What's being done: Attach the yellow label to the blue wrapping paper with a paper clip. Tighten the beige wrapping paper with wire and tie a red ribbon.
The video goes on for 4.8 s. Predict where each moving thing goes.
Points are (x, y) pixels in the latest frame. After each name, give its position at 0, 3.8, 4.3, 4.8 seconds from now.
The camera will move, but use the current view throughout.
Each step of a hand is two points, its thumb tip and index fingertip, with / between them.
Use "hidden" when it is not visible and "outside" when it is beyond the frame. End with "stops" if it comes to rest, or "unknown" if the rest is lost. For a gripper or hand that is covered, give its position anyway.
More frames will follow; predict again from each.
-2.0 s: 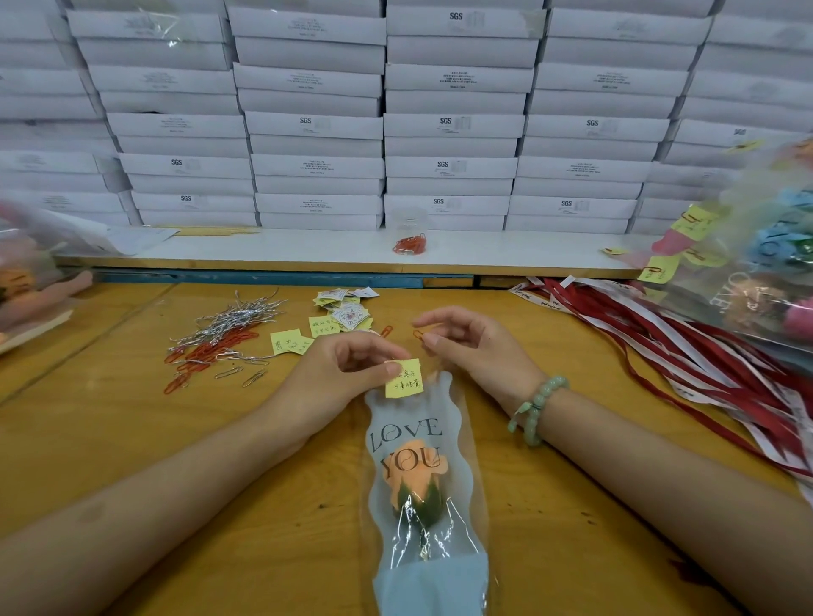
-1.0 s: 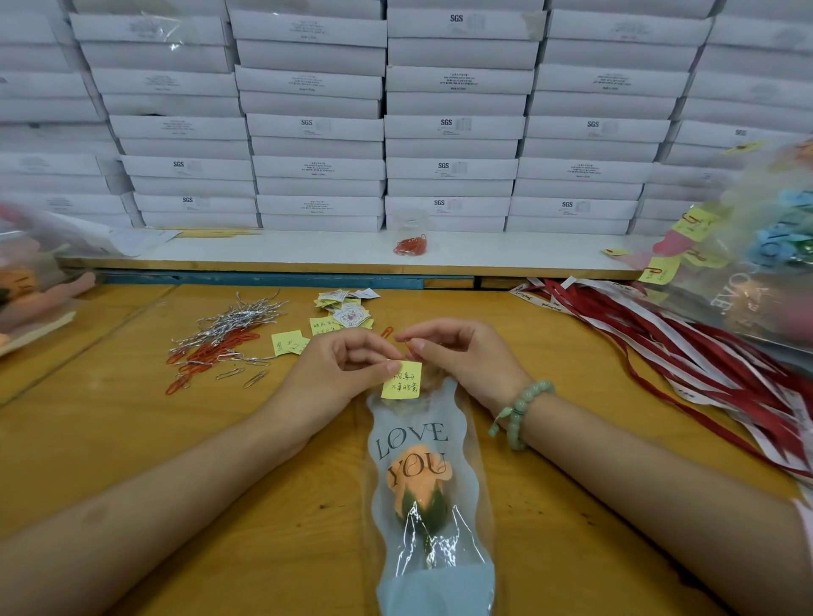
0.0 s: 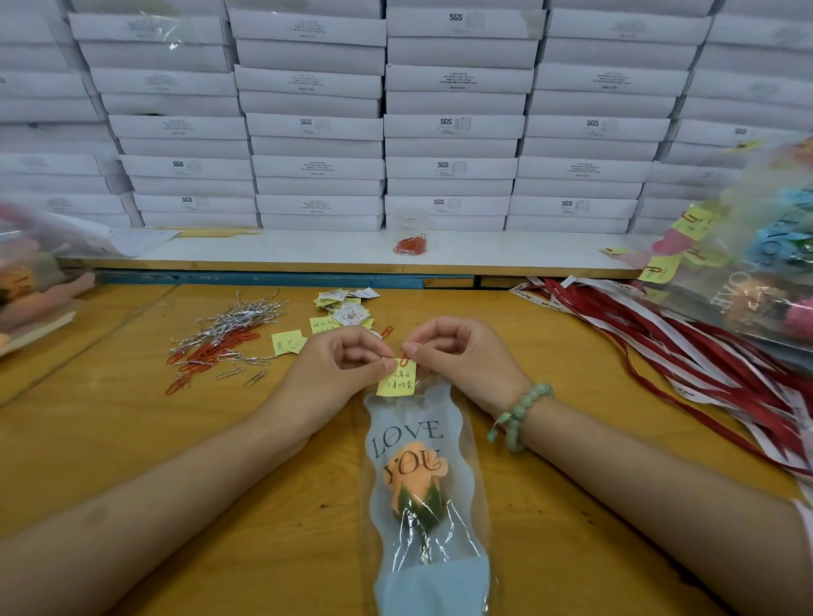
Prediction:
left hand: (397, 362)/(396, 359) (381, 362)/(396, 348) (381, 362)/(398, 348) (376, 366)/(400, 369)

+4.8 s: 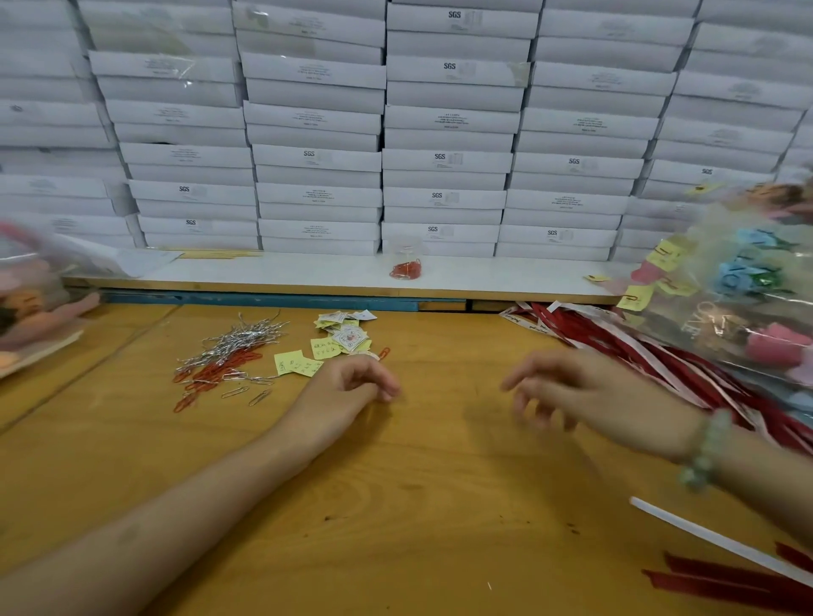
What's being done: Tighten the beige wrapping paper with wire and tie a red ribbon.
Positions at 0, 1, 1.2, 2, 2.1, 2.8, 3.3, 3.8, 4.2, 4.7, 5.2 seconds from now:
orange flower in beige wrapping: hidden outside outside hidden hidden hidden (407, 399) (407, 410) (421, 419) (425, 422) (428, 426)

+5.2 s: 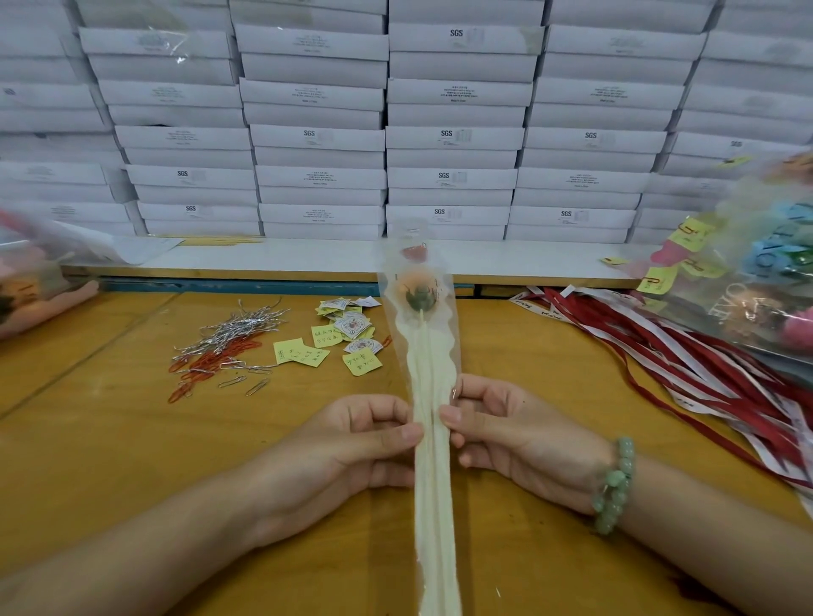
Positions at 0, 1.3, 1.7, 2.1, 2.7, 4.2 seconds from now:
orange flower in beige wrapping: (432, 419) (433, 427) (443, 430) stops
left hand: (428, 433)/(444, 432) (437, 455)/(446, 440) (444, 466)/(423, 457) (416, 408)/(391, 409) (173, 381)/(188, 373) (425, 450)/(444, 448)
right hand: (437, 418)/(408, 407) (437, 442)/(406, 396) (443, 450)/(423, 406) (441, 446)/(427, 410) (438, 447)/(427, 413) (432, 440)/(418, 414)

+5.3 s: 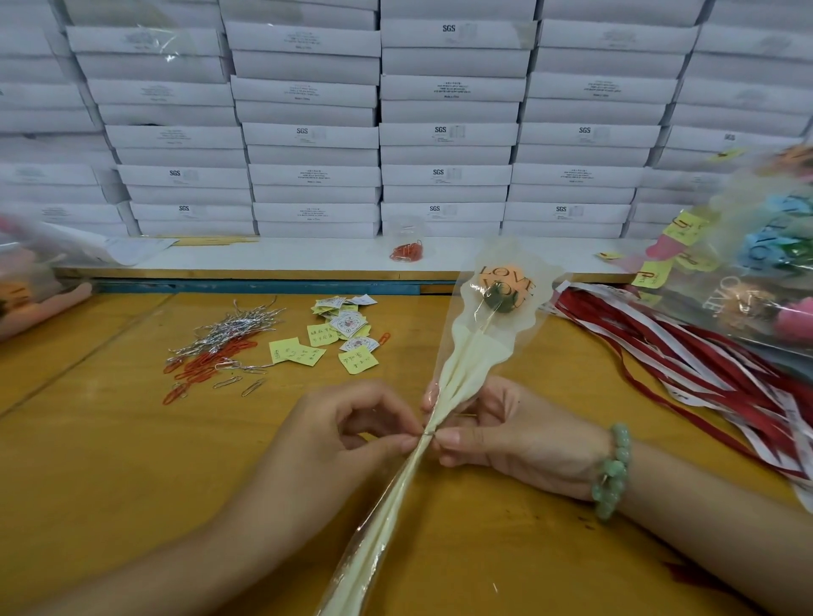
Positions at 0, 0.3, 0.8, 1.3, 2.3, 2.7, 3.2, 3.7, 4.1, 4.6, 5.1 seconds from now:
red ribbon: hidden hidden hidden hidden hidden hidden hidden hidden hidden (609, 358) (515, 381)
left hand: (422, 447)/(423, 433) (424, 451)/(423, 436) (427, 441)/(418, 419) (416, 435)/(405, 422) (418, 427)/(404, 413) (432, 432)/(415, 413) (449, 451)/(419, 437) (458, 495)/(471, 431) (454, 492)/(470, 422) (452, 485)/(468, 419) (453, 483)/(468, 416)
right hand: (437, 441)/(420, 409) (431, 442)/(421, 410) (427, 443)/(417, 403) (428, 439)/(446, 421) (421, 436)/(459, 422) (420, 440)/(417, 426) (439, 389)/(442, 398) (452, 382)/(430, 376) (500, 331)/(514, 388) (607, 361)/(621, 368) (508, 369)/(516, 382)

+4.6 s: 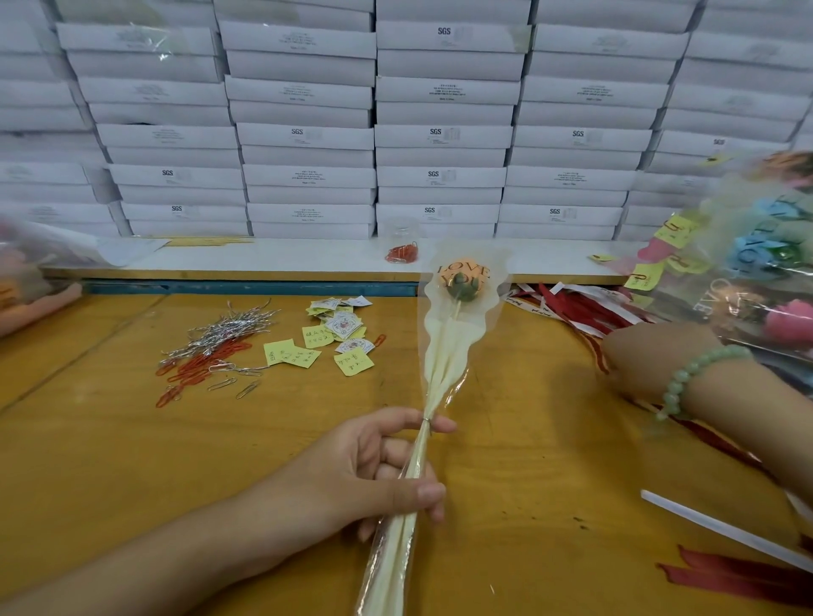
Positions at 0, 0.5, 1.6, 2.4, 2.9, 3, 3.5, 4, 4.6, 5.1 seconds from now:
orange flower in beige wrapping: (428, 418) (429, 419) (416, 432) (422, 443) stops
silver wire tie: (427, 420) (429, 421) (416, 432) (437, 441) stops
red ribbon: (602, 359) (511, 382) (433, 456) (440, 449) (409, 424) (413, 440) (464, 452) (453, 479) (415, 455) (412, 426)
left hand: (450, 487)/(465, 421) (450, 485)/(465, 418) (412, 463)/(417, 459) (361, 327)/(333, 383) (402, 427)/(437, 367) (407, 444)/(441, 380) (427, 473)/(461, 411) (421, 448)/(457, 419) (409, 455)/(446, 389) (420, 460)/(449, 407)
right hand: (601, 362)/(614, 370) (504, 370)/(512, 384) (433, 443)/(445, 436) (453, 423)/(471, 444) (468, 407)/(497, 442) (488, 389)/(515, 435) (516, 280)/(467, 361) (445, 399)/(443, 402) (440, 528)/(449, 533) (435, 443)/(451, 452)

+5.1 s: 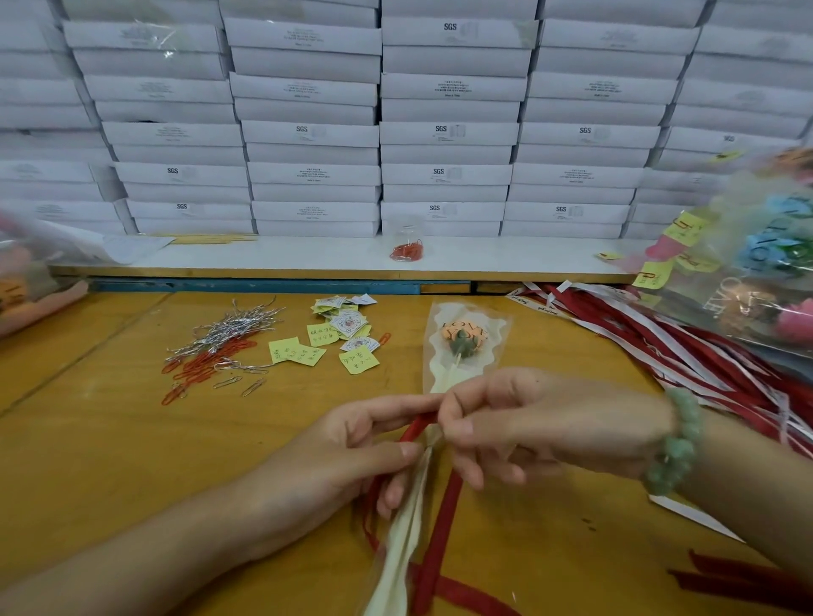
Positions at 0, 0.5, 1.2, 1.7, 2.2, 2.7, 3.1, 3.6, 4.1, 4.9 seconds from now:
red ribbon: (419, 425) (455, 415) (415, 418) (411, 420) (411, 428) (416, 430) (420, 419) (426, 426) (430, 436) (427, 435)
left hand: (426, 459)/(456, 407) (411, 448)/(453, 395) (422, 433)/(454, 446) (414, 418)/(435, 425) (405, 428)/(413, 409) (406, 429)/(408, 413) (411, 437)/(411, 415) (420, 440)/(414, 418) (426, 453)/(417, 427) (427, 464)/(417, 440)
right hand: (442, 443)/(459, 452) (455, 562)/(474, 562) (487, 303)/(468, 279) (437, 421)/(435, 423) (439, 479)/(434, 463) (451, 524)/(463, 565) (417, 473)/(420, 450) (410, 468)/(429, 426) (412, 449)/(418, 429) (426, 432)/(419, 434)

